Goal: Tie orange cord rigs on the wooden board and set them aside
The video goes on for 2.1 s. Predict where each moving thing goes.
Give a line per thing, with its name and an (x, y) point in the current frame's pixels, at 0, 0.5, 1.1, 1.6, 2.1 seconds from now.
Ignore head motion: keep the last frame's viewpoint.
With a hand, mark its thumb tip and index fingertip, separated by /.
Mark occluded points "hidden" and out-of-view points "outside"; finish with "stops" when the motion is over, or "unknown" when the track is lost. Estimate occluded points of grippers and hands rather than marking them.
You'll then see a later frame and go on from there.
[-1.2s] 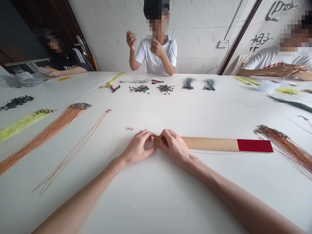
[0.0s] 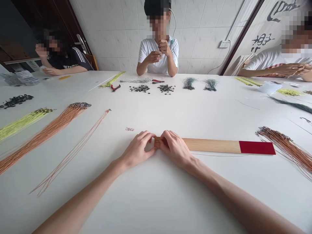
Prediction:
left hand: (154, 147)/(158, 142) (155, 147)/(159, 141) (155, 144)/(159, 137) (152, 139)/(157, 141) (149, 133)/(148, 135)

